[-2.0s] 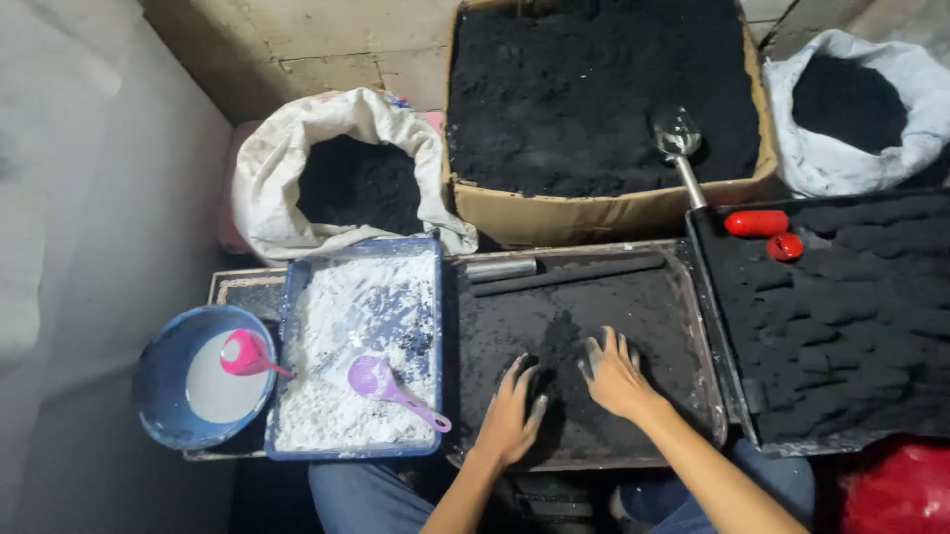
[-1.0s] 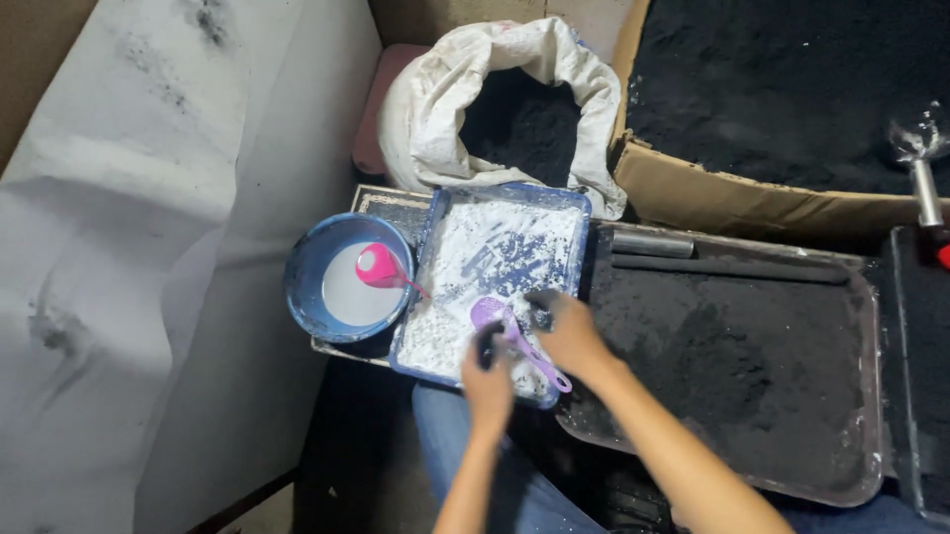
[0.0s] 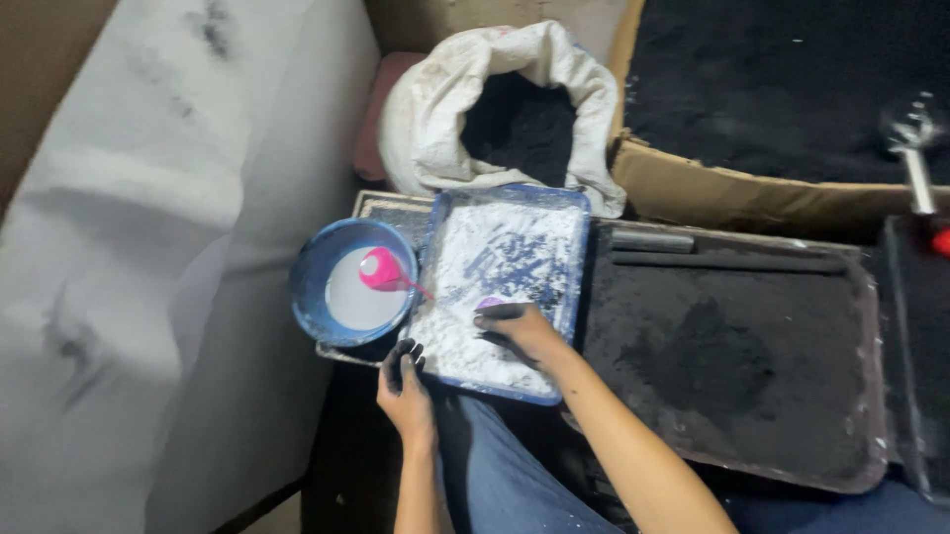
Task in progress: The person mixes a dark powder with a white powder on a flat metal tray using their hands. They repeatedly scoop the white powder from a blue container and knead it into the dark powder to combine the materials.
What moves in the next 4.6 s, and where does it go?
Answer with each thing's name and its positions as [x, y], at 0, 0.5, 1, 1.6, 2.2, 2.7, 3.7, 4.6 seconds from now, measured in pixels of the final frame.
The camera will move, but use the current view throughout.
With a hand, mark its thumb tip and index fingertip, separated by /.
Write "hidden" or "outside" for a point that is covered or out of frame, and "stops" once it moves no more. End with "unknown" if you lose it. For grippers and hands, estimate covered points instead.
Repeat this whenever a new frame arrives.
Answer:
small heap of dark powder mixture: [704, 363] [704, 363] [704, 363] [704, 363] [721, 355] [702, 347] [710, 357] [720, 358]
handful of white powder: [578, 346] [753, 349] [738, 354] [741, 359] hidden hidden hidden hidden
left hand: [404, 357]/[405, 345] [522, 340]/[525, 331] [647, 364]/[636, 357] [710, 366]/[677, 335] [769, 345]/[728, 291] [726, 332]/[715, 311] [721, 337]/[706, 297] [739, 337]/[738, 326]
right hand: [475, 323]/[477, 314] [773, 325]/[780, 339] [765, 356]/[765, 348] [790, 327]/[790, 300] [716, 369]/[718, 339] [715, 368]/[714, 344] [700, 411]/[729, 321] [743, 376]/[739, 356]

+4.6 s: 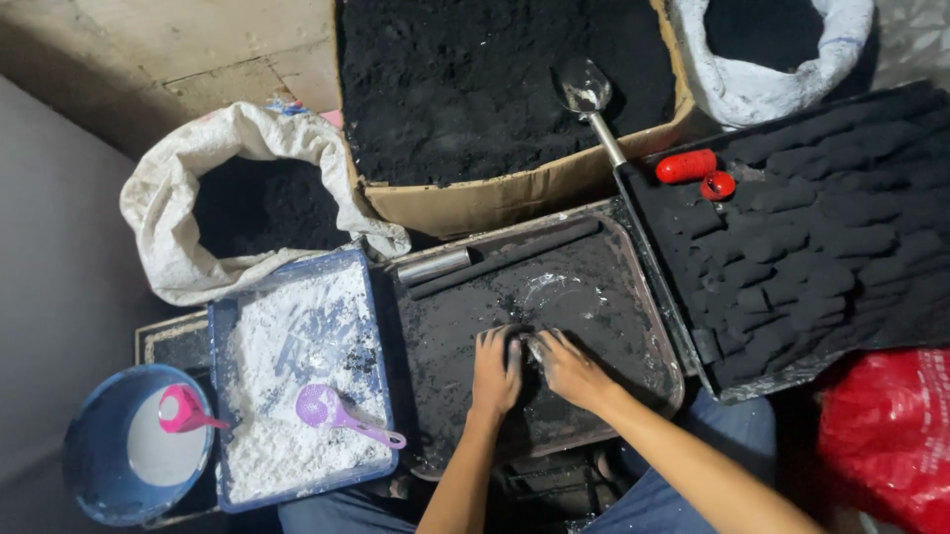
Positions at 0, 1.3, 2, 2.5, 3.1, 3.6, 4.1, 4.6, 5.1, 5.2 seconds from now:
small heap of dark powder mixture: [528, 353] [521, 361] [514, 348] [516, 355] [508, 361] [515, 343] [523, 341] stops
left hand: [514, 340]/[518, 325] [517, 347]/[510, 311] [488, 343]/[498, 320] [489, 342]/[502, 324] [496, 370]/[475, 334] [501, 347]/[495, 330] [503, 347]/[501, 366] [508, 332]/[503, 353] [497, 364]/[487, 342] [502, 358]/[490, 348]
right hand: [549, 362]/[542, 345] [525, 397]/[522, 367] [526, 367]/[525, 323] [531, 377]/[532, 338] [522, 404]/[504, 334] [517, 350]/[523, 331] [550, 346]/[552, 330] [556, 352]/[563, 339] [568, 357]/[572, 340] [562, 351]/[572, 338]

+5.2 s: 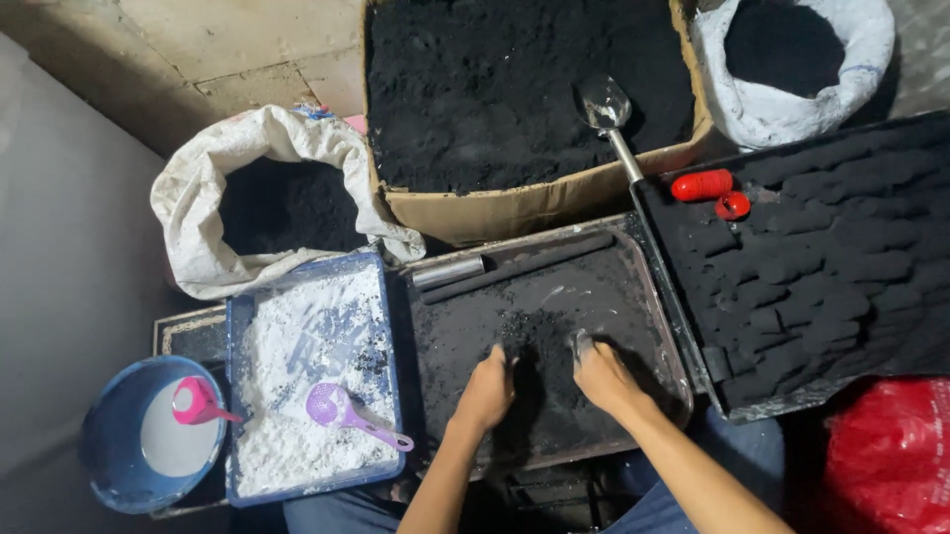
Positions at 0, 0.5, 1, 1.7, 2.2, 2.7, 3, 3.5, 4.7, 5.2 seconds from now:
small heap of dark powder mixture: [540, 353] [539, 356] [535, 364] [529, 364] [524, 369] [524, 360] [534, 357] [537, 358] [539, 362] [527, 368]
left hand: [514, 367]/[502, 358] [517, 371]/[499, 342] [509, 349]/[505, 372] [489, 371]/[496, 370] [514, 371]/[491, 337] [499, 373]/[487, 344] [511, 376]/[502, 348] [506, 378]/[500, 351] [522, 391]/[512, 347] [505, 373]/[500, 344]
right hand: [573, 364]/[583, 352] [576, 365]/[576, 344] [560, 356]/[565, 342] [556, 361]/[556, 349] [515, 369]/[503, 357] [528, 333]/[533, 328] [558, 344]/[551, 329] [553, 349]/[551, 330] [558, 357]/[562, 334] [527, 373]/[519, 351]

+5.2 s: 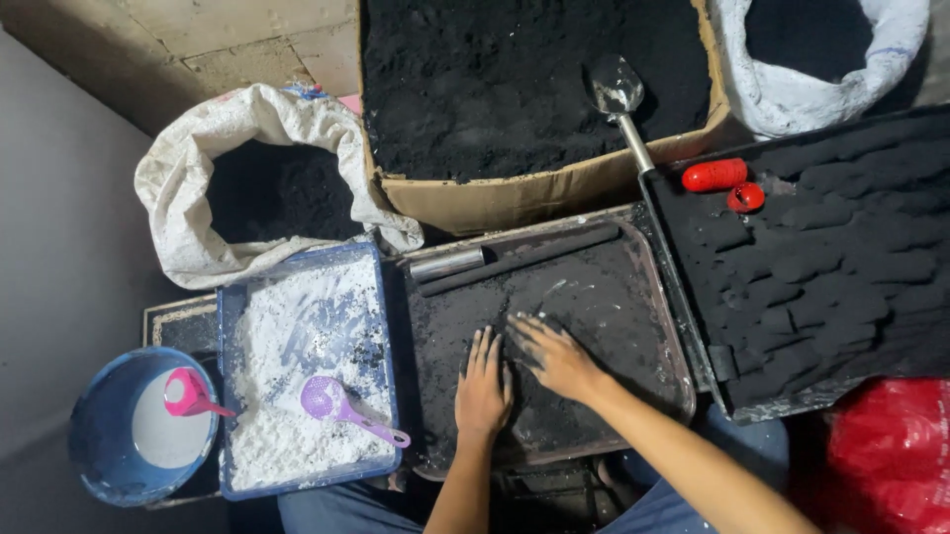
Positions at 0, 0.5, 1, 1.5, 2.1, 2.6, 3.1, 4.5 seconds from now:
right hand: [526, 368]/[519, 346] [545, 329]/[553, 335] [550, 360]/[560, 358] [551, 353]/[556, 347] [566, 341]/[562, 326] [554, 354]/[557, 328] [533, 416]/[554, 326] [550, 345]/[555, 327]

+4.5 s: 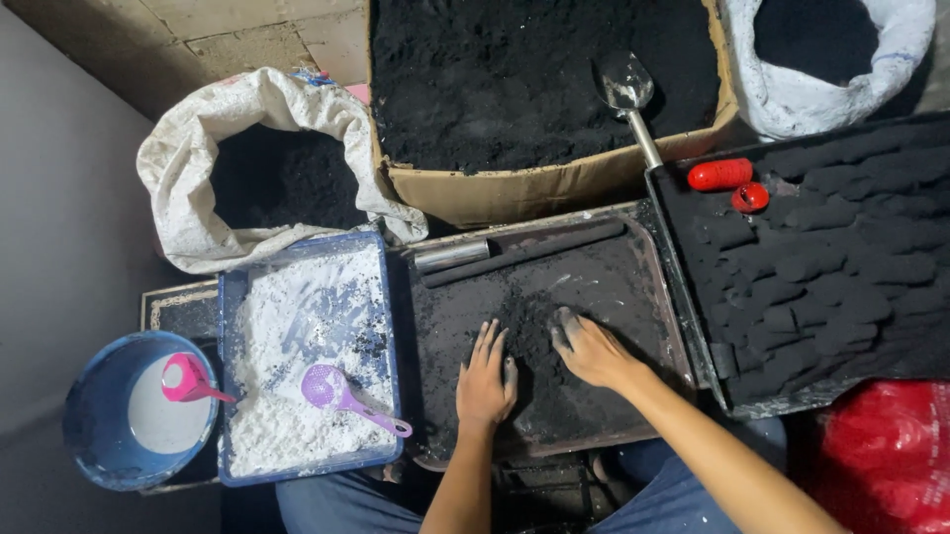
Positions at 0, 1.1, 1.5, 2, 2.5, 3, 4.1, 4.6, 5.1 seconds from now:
small heap of dark powder mixture: [540, 353] [548, 339] [543, 346] [530, 355] [526, 366] [539, 366] [521, 358] [534, 354] [540, 355]
left hand: [508, 361]/[507, 330] [510, 361]/[508, 331] [510, 361]/[508, 332] [503, 359]/[495, 326] [503, 360]/[503, 328] [530, 383]/[537, 347] [514, 364]/[505, 333] stops
right hand: [553, 337]/[559, 320] [586, 336]/[600, 304] [555, 316]/[563, 283] [502, 342]/[490, 313] [525, 400]/[519, 352] [505, 423]/[522, 398] [525, 377]/[516, 332] [560, 350]/[562, 324] [564, 333]/[575, 330]

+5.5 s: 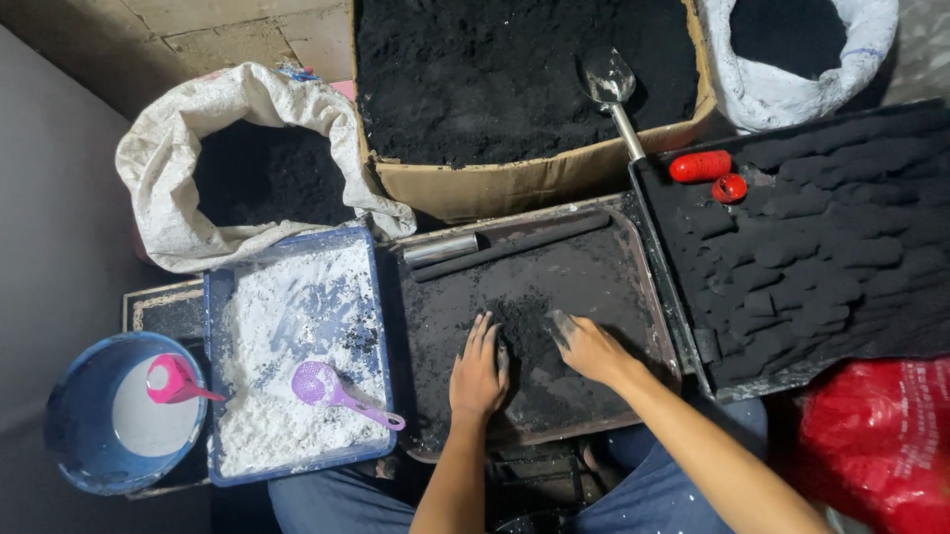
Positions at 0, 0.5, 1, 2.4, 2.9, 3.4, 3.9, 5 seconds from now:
right hand: [555, 342]/[554, 325] [585, 396]/[574, 359] [576, 376]/[571, 363] [560, 333]/[563, 327] [526, 397]/[550, 314] [527, 370]/[511, 320] [514, 349]/[507, 334] [568, 434]/[549, 340]

